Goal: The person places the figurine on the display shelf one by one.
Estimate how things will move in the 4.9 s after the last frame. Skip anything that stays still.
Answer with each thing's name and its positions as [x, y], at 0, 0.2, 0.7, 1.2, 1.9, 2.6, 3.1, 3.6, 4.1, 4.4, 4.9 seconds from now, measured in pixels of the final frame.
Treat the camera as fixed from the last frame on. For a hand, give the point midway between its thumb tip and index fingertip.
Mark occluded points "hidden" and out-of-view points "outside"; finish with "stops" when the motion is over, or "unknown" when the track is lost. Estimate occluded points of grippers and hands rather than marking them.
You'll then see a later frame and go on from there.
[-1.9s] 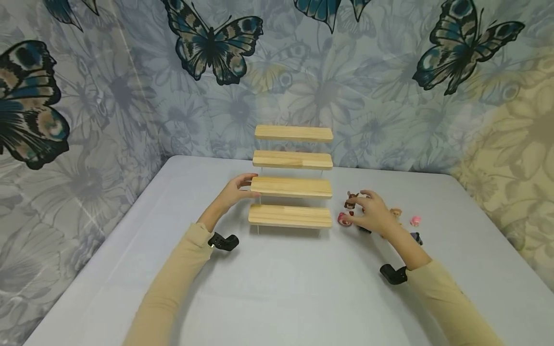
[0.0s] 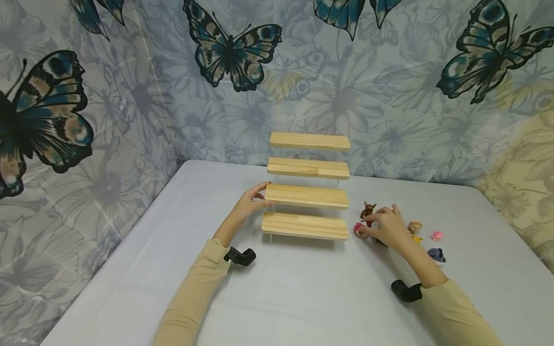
pink bear cake figurine: [361, 230] [361, 226] [360, 214] [361, 203] [350, 185] [333, 167] [316, 157] [293, 148] [284, 140] [283, 138] [278, 133]
right hand: [370, 226] [369, 222] [370, 208] [374, 200] [363, 178] [344, 157] [325, 146] [305, 138] [295, 132] [294, 129] [290, 123]

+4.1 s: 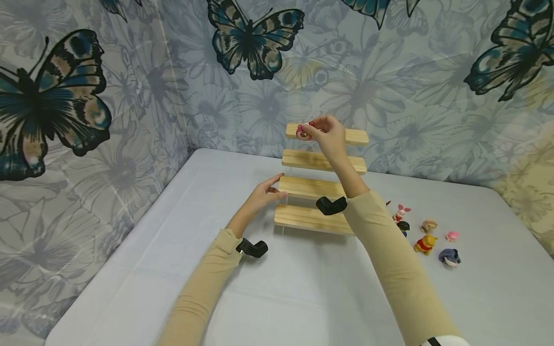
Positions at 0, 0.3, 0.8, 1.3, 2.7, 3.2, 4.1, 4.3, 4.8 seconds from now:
right hand: [315, 125] [314, 121] [310, 115] [307, 115] [308, 114] [311, 114] [317, 114] [319, 113] [329, 119]

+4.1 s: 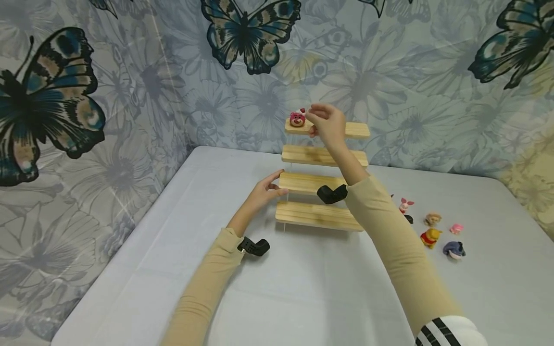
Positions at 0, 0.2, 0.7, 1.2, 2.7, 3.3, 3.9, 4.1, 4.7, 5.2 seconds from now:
right hand: [316, 109] [317, 108] [328, 113] [344, 125] [402, 177] [413, 197] [416, 206] [414, 209] [412, 217] [415, 220]

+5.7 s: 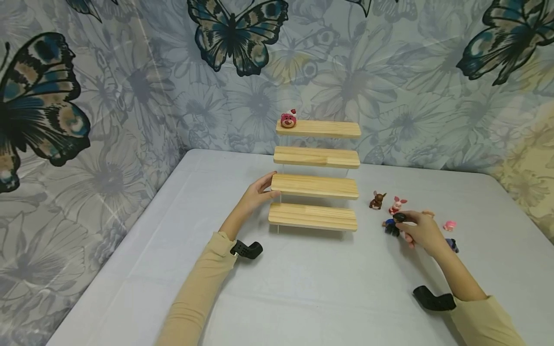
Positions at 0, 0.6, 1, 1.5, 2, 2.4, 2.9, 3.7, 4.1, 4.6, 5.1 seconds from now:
black-haired figurine in blue top: [394, 225] [399, 208] [401, 204] [399, 196] [394, 187] [390, 180] [384, 171] [373, 157] [362, 153] [353, 144] [341, 135]
right hand: [406, 218] [410, 203] [414, 197] [410, 187] [407, 177] [403, 170] [396, 160] [386, 145] [376, 147] [366, 136] [352, 128]

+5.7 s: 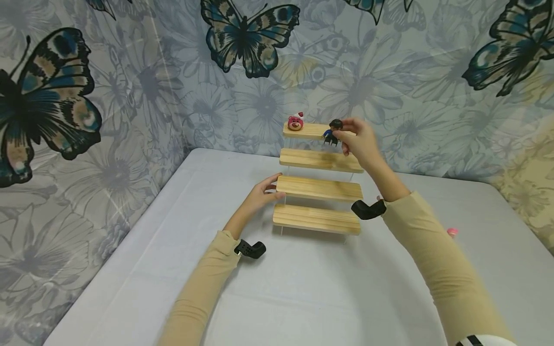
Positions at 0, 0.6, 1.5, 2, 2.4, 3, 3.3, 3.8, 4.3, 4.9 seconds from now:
black-haired figurine in blue top: [332, 134] [320, 123] stops
right hand: [343, 127] [330, 116] [327, 112] [328, 112] [328, 111] [329, 112] [330, 111] [330, 114] [335, 121] [353, 131]

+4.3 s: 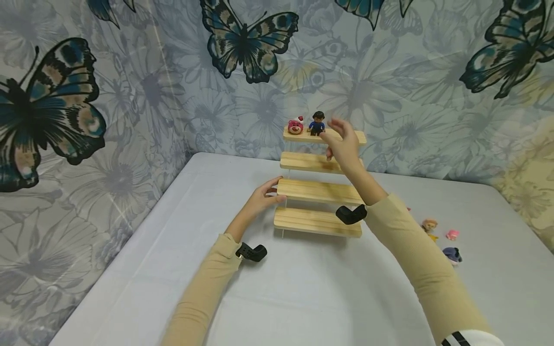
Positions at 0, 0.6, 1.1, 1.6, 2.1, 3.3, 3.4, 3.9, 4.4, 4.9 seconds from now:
right hand: [334, 124] [352, 134] [365, 144] [391, 155] [412, 175] [440, 221] [439, 223] [441, 231] [441, 236] [439, 241]

